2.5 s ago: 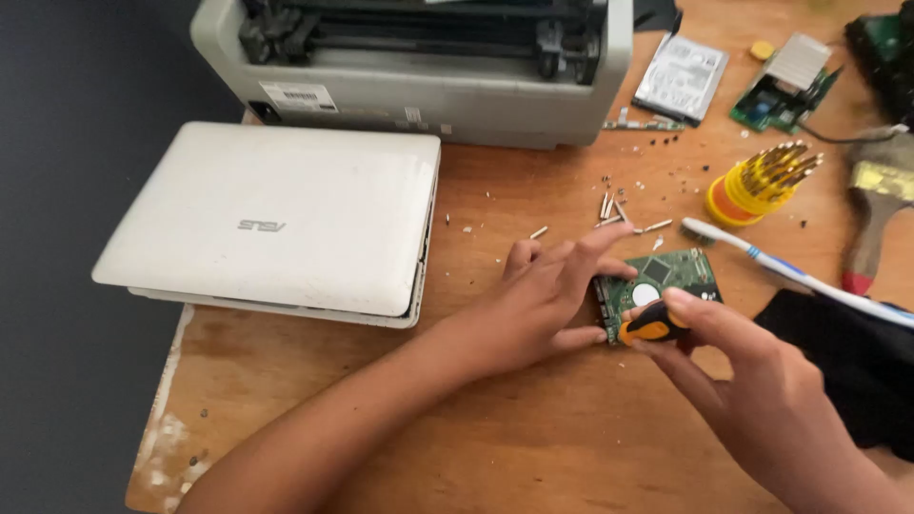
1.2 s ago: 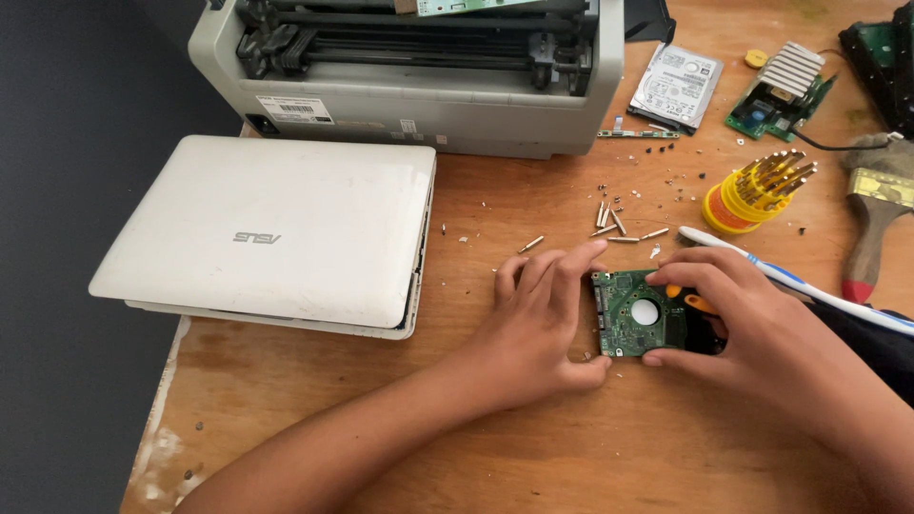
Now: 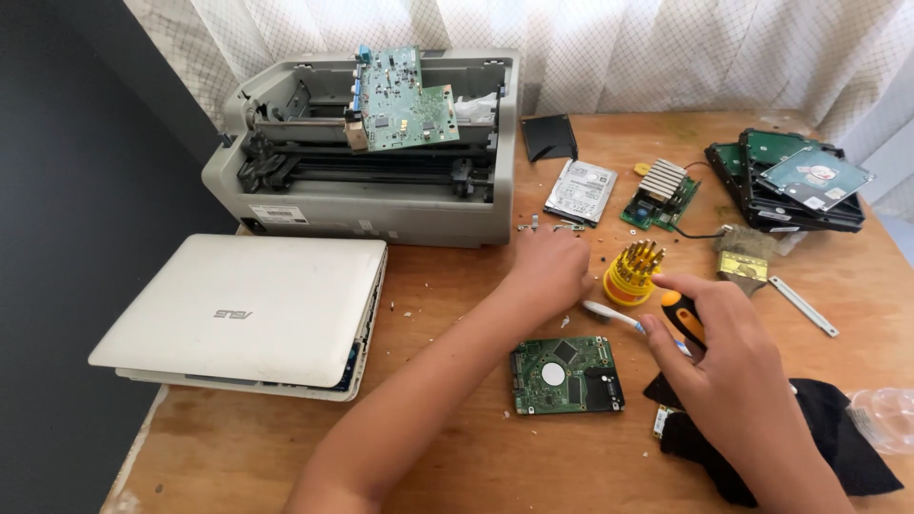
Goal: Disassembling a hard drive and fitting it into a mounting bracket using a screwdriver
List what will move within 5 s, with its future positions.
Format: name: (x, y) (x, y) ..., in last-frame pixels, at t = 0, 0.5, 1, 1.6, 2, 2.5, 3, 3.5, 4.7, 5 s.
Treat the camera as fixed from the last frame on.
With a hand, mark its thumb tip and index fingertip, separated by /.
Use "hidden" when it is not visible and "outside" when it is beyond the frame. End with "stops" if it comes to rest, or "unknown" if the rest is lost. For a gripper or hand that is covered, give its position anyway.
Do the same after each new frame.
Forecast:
orange and black screwdriver: (685, 320) (712, 334) (663, 358) (562, 324) (531, 319) (534, 317) (508, 327) (509, 316) (518, 312) (518, 313)
left hand: (583, 276)/(573, 270) (640, 308)/(644, 319) (600, 329)/(615, 330) (509, 446)/(515, 385) stops
right hand: (652, 325)/(660, 279) (657, 312)/(659, 305) (620, 336)/(621, 327) (532, 341)/(558, 343) (517, 343)/(541, 341) (519, 340)/(542, 337) (504, 340)/(525, 333) (511, 337)/(527, 331) stops

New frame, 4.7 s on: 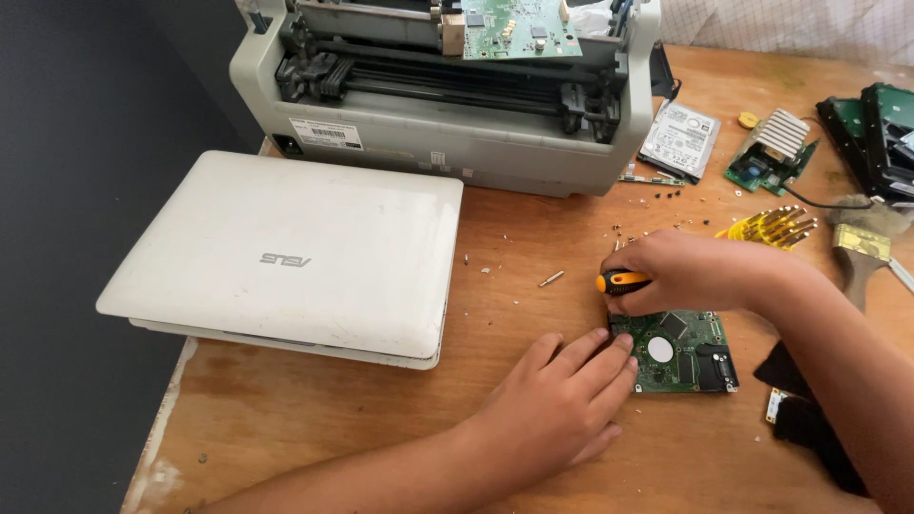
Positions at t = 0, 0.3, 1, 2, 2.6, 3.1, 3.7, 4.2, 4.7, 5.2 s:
orange and black screwdriver: (624, 281) (623, 283) (619, 285) (619, 277) (671, 235) (706, 267) (689, 268) (689, 270) (683, 286) (678, 285)
left hand: (614, 429)/(632, 365) (614, 429)/(631, 365) (613, 429)/(628, 365) (614, 431)/(628, 367) (613, 428)/(627, 365) (614, 427)/(628, 360) (612, 429)/(629, 363) (613, 429)/(632, 362) (623, 392)/(630, 339) (713, 307)/(689, 270)
right hand: (616, 309)/(640, 304) (618, 308)/(638, 304) (616, 311)/(634, 302) (614, 309)/(617, 315) (668, 247)/(654, 223) (697, 280)/(729, 244) (681, 275)/(714, 257) (680, 277)/(714, 256) (657, 298)/(701, 275) (646, 314)/(683, 271)

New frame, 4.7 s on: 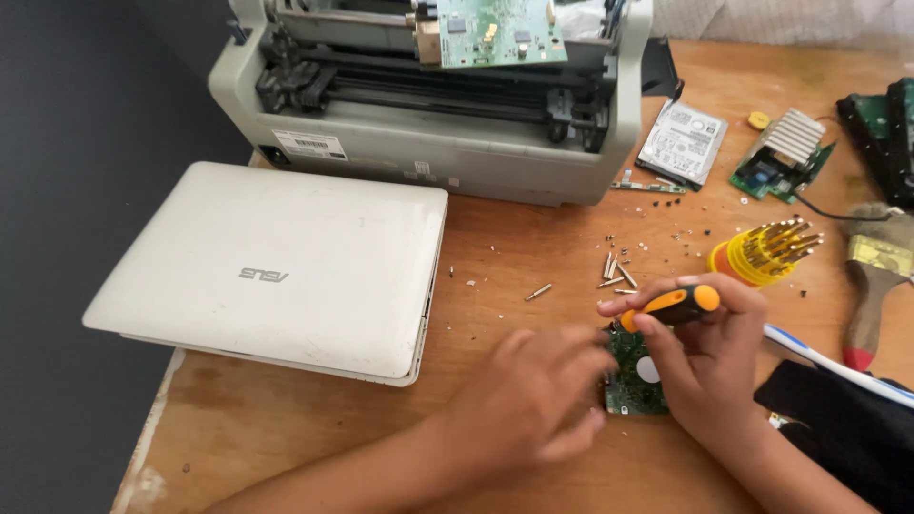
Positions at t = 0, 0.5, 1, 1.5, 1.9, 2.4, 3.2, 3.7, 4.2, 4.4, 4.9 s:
orange and black screwdriver: (667, 307) (660, 307) (650, 300) (638, 297) (639, 292) (625, 287) (647, 289) (634, 293) (642, 302) (648, 313) outside
left hand: (600, 418)/(609, 362) (689, 337)/(663, 297) (678, 334)/(670, 283) (680, 334)/(684, 295) (666, 317)/(687, 286) (688, 325)/(688, 225) (672, 322)/(663, 253) (658, 318)/(657, 250) (659, 329)/(653, 269) (660, 339)/(662, 282) (684, 450)/(678, 318)
right hand: (640, 319)/(686, 297) (634, 332)/(672, 289) (644, 324)/(661, 274) (636, 323)/(671, 279) (645, 319)/(661, 285) (626, 329)/(660, 289) (623, 320)/(648, 290) (626, 323)/(633, 283) (626, 323)/(636, 298) (627, 328)/(637, 293) outside

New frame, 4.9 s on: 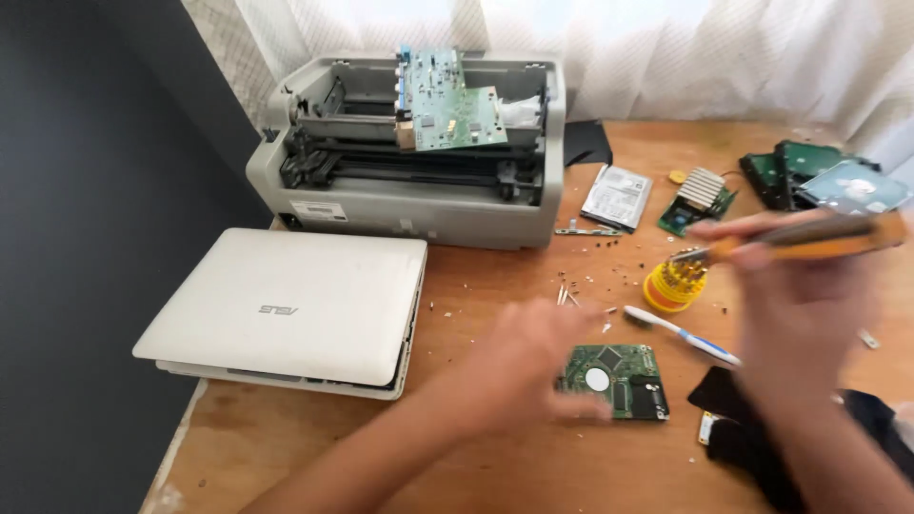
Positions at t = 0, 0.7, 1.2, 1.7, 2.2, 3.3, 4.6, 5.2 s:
orange and black screwdriver: (793, 240) outside (901, 370) (869, 385) (642, 433) (664, 412) (655, 385) (657, 384)
left hand: (611, 417)/(605, 315) (596, 275)/(613, 270) (606, 268)/(605, 269) (609, 329)/(608, 323) (560, 364)/(564, 362) (569, 353)/(577, 355) (577, 353)/(567, 364) (575, 356)/(568, 371)
right hand: (737, 245)/(773, 232) (887, 346)/(909, 335) (841, 366)/outside (834, 396)/(807, 401) (645, 430)/(613, 381) (643, 435)/(640, 373) (631, 423)/(642, 334) (634, 422)/(644, 333)

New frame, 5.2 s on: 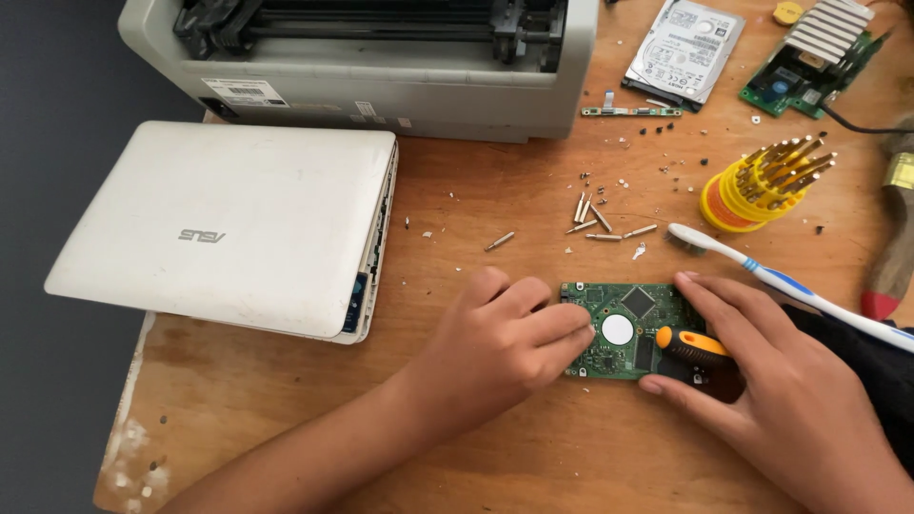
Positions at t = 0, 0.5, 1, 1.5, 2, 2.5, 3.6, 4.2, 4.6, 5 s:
orange and black screwdriver: (694, 346) (846, 307) (678, 263) (660, 262) (660, 263) (659, 263) (651, 280) (624, 312) (629, 321) (624, 308)
left hand: (582, 318)/(572, 334) (575, 335)/(580, 308) (580, 365)/(581, 304) (580, 365)/(576, 298) (583, 365)/(578, 291) (583, 365)/(581, 292) (581, 365)/(579, 285) (607, 337)/(598, 309) (603, 345)/(594, 313) (603, 336)/(595, 316)
right hand: (654, 388)/(686, 277) (847, 335)/(822, 270) (666, 277)/(717, 252) (648, 275)/(695, 245) (646, 275)/(691, 249) (644, 273)/(692, 248) (627, 305)/(692, 275) (659, 333)/(641, 286) (679, 342)/(615, 279) (655, 343)/(618, 265)

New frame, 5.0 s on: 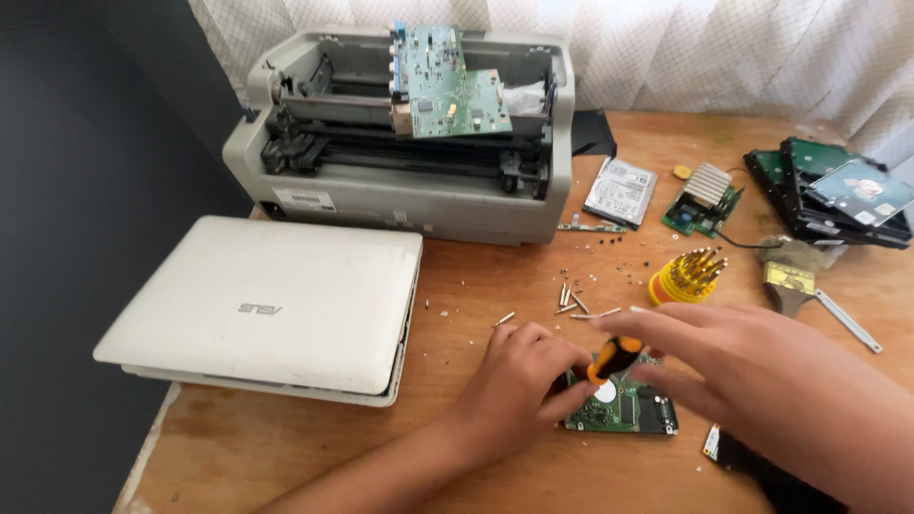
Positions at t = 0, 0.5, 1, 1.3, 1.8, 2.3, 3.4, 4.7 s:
orange and black screwdriver: (611, 360) (603, 351) (613, 349) (609, 354) (604, 364) (606, 368) (605, 359) (863, 370)
left hand: (596, 388)/(587, 373) (591, 377)/(594, 354) (603, 385)/(595, 351) (600, 389)/(589, 359) (590, 393)/(594, 370) (598, 391)/(588, 363) (577, 374)/(589, 345) (614, 263)/(615, 258)
right hand: (636, 385)/(604, 329) (611, 363)/(604, 334) (603, 367)/(610, 345) (617, 367)/(611, 337) (582, 386)/(631, 360) (593, 398)/(570, 338) (601, 385)/(595, 348) (895, 363)/outside

